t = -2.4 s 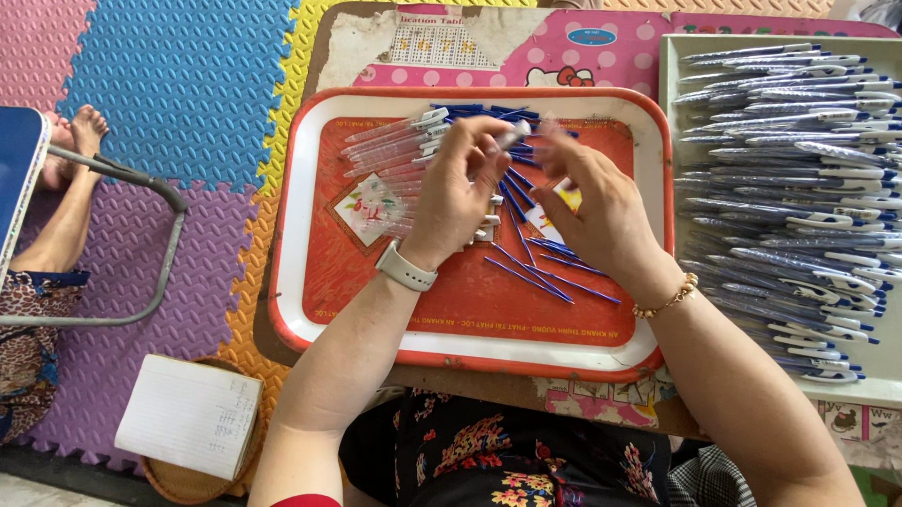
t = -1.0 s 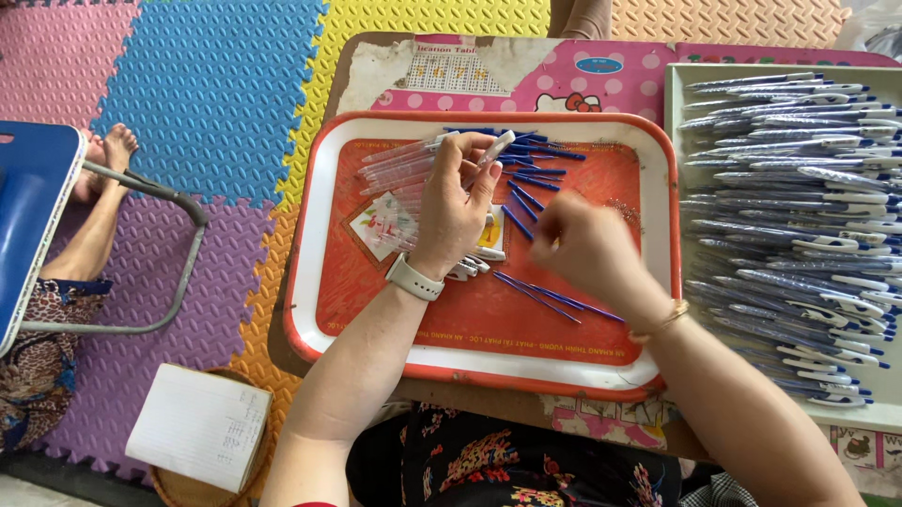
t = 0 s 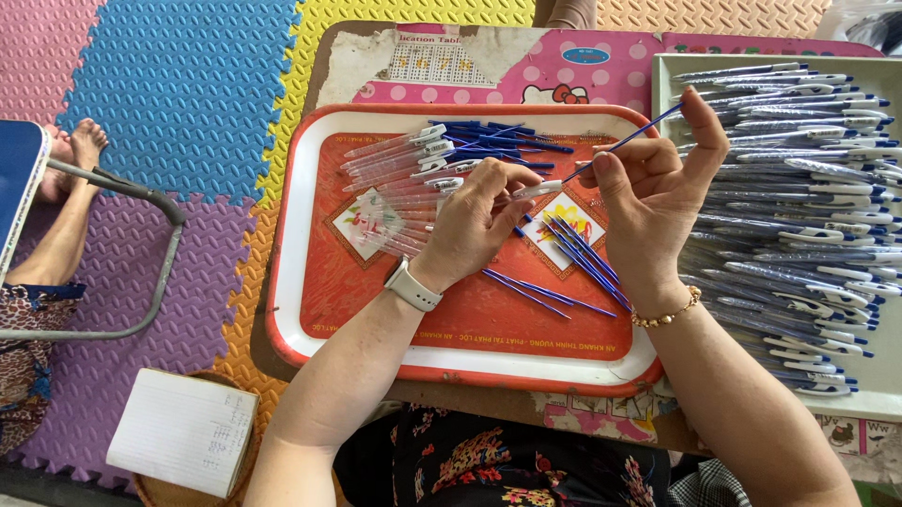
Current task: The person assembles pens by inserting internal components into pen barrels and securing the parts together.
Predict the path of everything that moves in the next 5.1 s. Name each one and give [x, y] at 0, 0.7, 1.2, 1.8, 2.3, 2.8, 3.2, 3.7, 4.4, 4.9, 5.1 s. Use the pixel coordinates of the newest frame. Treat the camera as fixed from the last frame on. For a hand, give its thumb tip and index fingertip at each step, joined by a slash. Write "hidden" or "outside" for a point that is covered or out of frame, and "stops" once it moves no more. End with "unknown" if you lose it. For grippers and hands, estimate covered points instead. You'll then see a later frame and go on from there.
clear pen barrel with white clip: [516, 197] [486, 167] [491, 172] [497, 178] [513, 190] [520, 196] [555, 169] [554, 169] [559, 170] stops
blue pen plunger: hidden [503, 214] [548, 167] [558, 162] [568, 170] hidden hidden hidden hidden hidden hidden
left hand: [532, 200]/[537, 182] [500, 169]/[502, 149] [506, 172]/[507, 150] [514, 181]/[518, 160] [529, 194]/[537, 171] [529, 200]/[539, 177] [521, 187]/[534, 171] [522, 189]/[536, 175] stops
right hand: [599, 155]/[683, 102] [515, 227]/[513, 216] [577, 175]/[566, 156] [586, 161]/[578, 155] [589, 158]/[605, 153] [564, 171]/[579, 174] [608, 145]/[620, 149] [609, 145]/[613, 147] [616, 145]/[613, 153] stops

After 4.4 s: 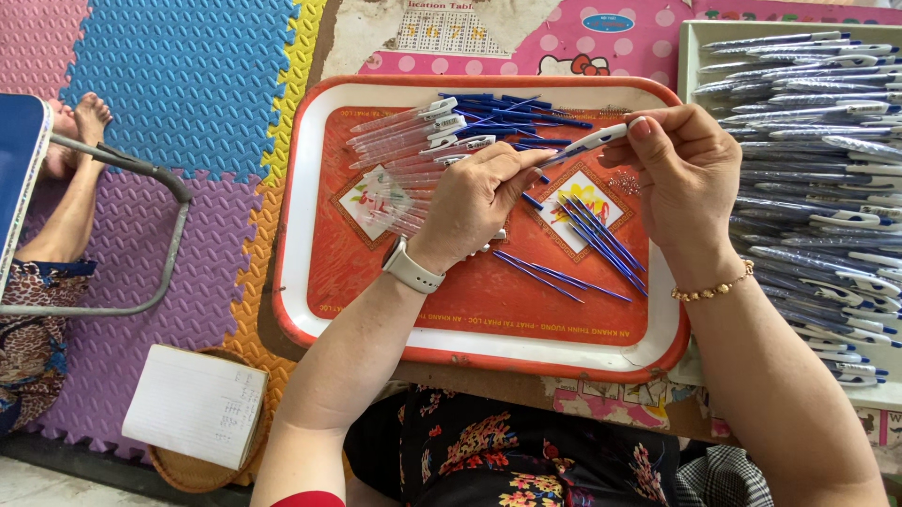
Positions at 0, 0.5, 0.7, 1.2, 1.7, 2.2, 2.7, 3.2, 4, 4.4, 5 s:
clear pen barrel with white clip: [575, 148] [573, 148] [578, 146] [556, 171] [876, 138] [697, 150] [752, 108] [820, 56] hidden hidden hidden
left hand: [535, 174]/[552, 149] [534, 171]/[551, 148] [536, 173]/[552, 148] [546, 179]/[555, 168] [525, 156]/[535, 143] [519, 156]/[532, 146] [521, 162]/[533, 153] [523, 160]/[534, 152] [468, 124]/[476, 118] [477, 177]/[475, 172] [480, 179]/[472, 169]
right hand: [639, 120]/[634, 130] [635, 126]/[630, 134] [639, 118]/[634, 131] [573, 167]/[565, 169] outside [789, 176]/[804, 113] [658, 153]/[628, 114] [832, 81]/[822, 63] [753, 163]/[776, 100] [570, 195]/[568, 185] [611, 140]/[614, 130]

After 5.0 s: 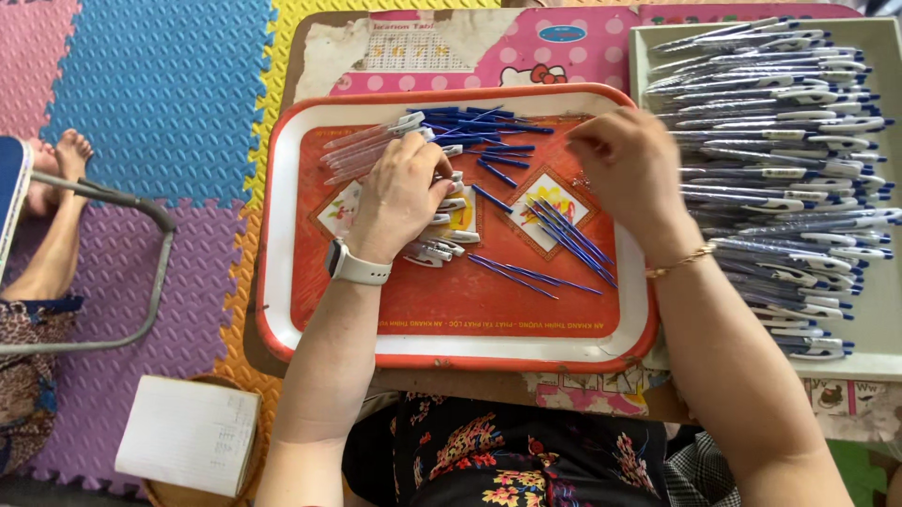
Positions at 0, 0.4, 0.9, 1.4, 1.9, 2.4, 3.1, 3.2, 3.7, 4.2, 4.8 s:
clear pen barrel with white clip: [440, 187] [442, 181] [473, 183] [485, 182] [488, 182] [488, 175] [491, 182] [492, 182] [485, 183] [480, 176] [489, 184]
small metal spring: hidden hidden hidden [575, 151] [581, 144] [576, 143] [559, 164] [544, 173] [527, 182] [531, 168] [535, 158]
left hand: [451, 188]/[443, 179] [461, 181]/[465, 157] [499, 184]/[509, 165] [498, 182]/[516, 159] [503, 183]/[518, 161] [503, 178]/[519, 156] [512, 186]/[523, 160] [520, 190]/[524, 167] [518, 187]/[516, 185] [512, 185]/[507, 180] [518, 188]/[518, 170]
right hand: [572, 143]/[573, 133] [558, 156]/[562, 152] [586, 181]/[598, 178] [579, 163]/[578, 145] [593, 153]/[580, 126] [580, 152]/[575, 123] [560, 155]/[555, 134] [545, 165]/[539, 142] [524, 180]/[518, 147] [540, 172]/[534, 143] [543, 150]/[543, 142]

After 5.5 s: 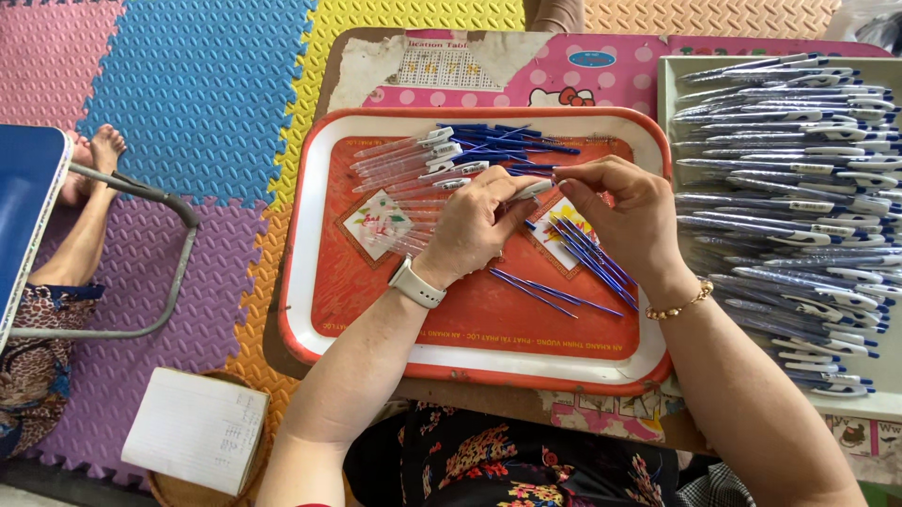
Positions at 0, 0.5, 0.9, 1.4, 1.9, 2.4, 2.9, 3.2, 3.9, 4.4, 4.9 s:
clear pen barrel with white clip: [513, 199] [491, 161] [494, 170] [498, 173] [496, 173] [497, 172] [496, 173] [497, 176] [516, 198] [520, 200] [506, 177]
thin blue ink refill: hidden hidden hidden hidden hidden hidden [564, 213] [573, 146] [622, 149] [601, 162] hidden
bunch of blue ink refills: [595, 261] [595, 261] [595, 260] [554, 226] [566, 217] stops
small bunch of blue ink refills: [545, 293] [545, 293] [545, 293] [545, 293] [545, 293] [527, 247] [547, 237] stops
left hand: [539, 202]/[545, 179] [510, 170]/[515, 146] [511, 171]/[514, 151] [514, 173]/[517, 156] [514, 175]/[516, 157] [513, 172]/[517, 155] [515, 175]/[518, 157] [517, 178]/[522, 159] [543, 200]/[552, 179] [543, 205]/[552, 185] [529, 179]/[535, 160]
right hand: [558, 183]/[558, 173] [532, 224]/[534, 210] [572, 235]/[588, 227] [567, 242]/[579, 230] [570, 214]/[574, 202] [549, 253]/[560, 244] [553, 219]/[561, 209] [584, 169]/[576, 149] [622, 152]/[628, 150] [574, 172]/[631, 114] [551, 204]/[540, 148]

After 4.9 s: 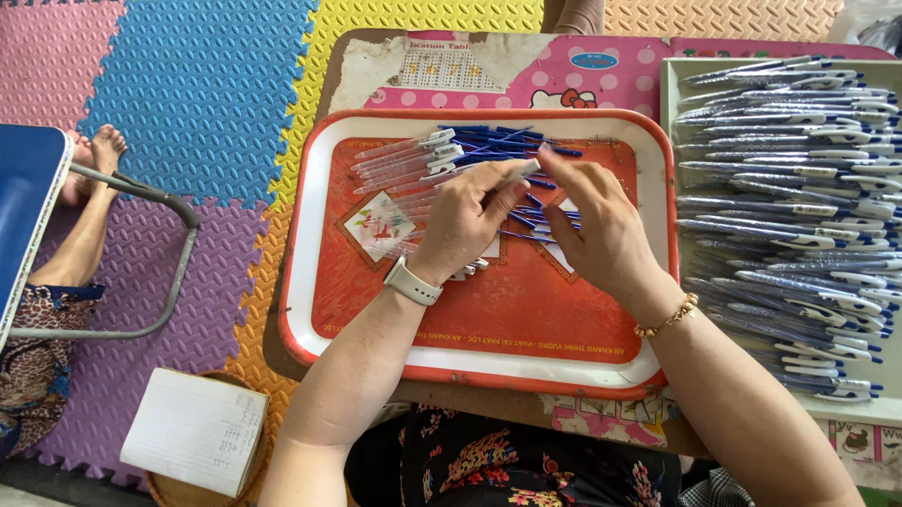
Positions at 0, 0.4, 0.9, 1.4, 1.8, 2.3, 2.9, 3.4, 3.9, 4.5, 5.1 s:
clear pen barrel with white clip: [507, 179] [486, 155] [503, 174] [509, 180] [521, 192] [527, 192] [575, 163] [584, 163] [577, 164] [568, 167] [579, 165]
blue pen plunger: [521, 220] [507, 214] [568, 159] [566, 172] [578, 170] [567, 177] hidden hidden hidden hidden hidden
left hand: [531, 182]/[536, 162] [497, 160]/[506, 130] [521, 177]/[529, 156] [527, 185]/[538, 161] [540, 195]/[553, 172] [535, 199]/[549, 171] [520, 187]/[533, 168] [527, 192]/[543, 176] [527, 189]/[541, 175] [517, 184]/[531, 172] [524, 194]/[537, 173]
right hand: [553, 207]/[542, 150] [534, 228]/[516, 212] [584, 179]/[580, 164] [594, 183]/[580, 164] [597, 163]/[597, 153] [583, 170]/[579, 167] [652, 144]/[660, 133] [657, 143]/[652, 134] [647, 144]/[639, 136] [633, 157]/[629, 152] [649, 143]/[635, 143]

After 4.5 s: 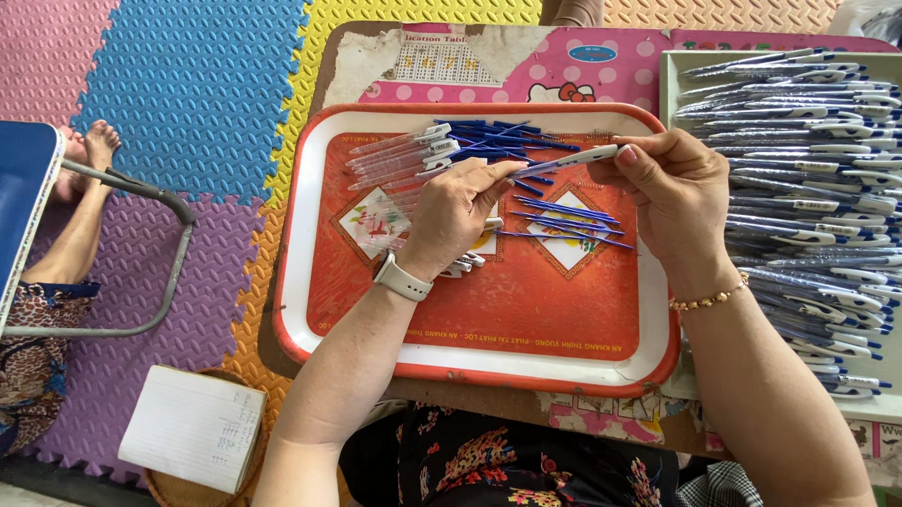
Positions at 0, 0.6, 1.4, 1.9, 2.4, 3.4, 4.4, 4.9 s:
clear pen barrel with white clip: [564, 162] [575, 159] [570, 161] [571, 160] [577, 159] [583, 162] stops
left hand: [513, 179]/[526, 167] [520, 190]/[533, 168] [519, 190]/[528, 170] [516, 188]/[528, 167] [523, 190]/[532, 171] stops
right hand: [630, 152]/[626, 146] [646, 137]/[631, 137] [630, 144]/[628, 145] [633, 141]/[628, 159] [641, 139]/[632, 142] [657, 135]/[646, 149] [643, 138]/[633, 143] [642, 149]/[639, 165]

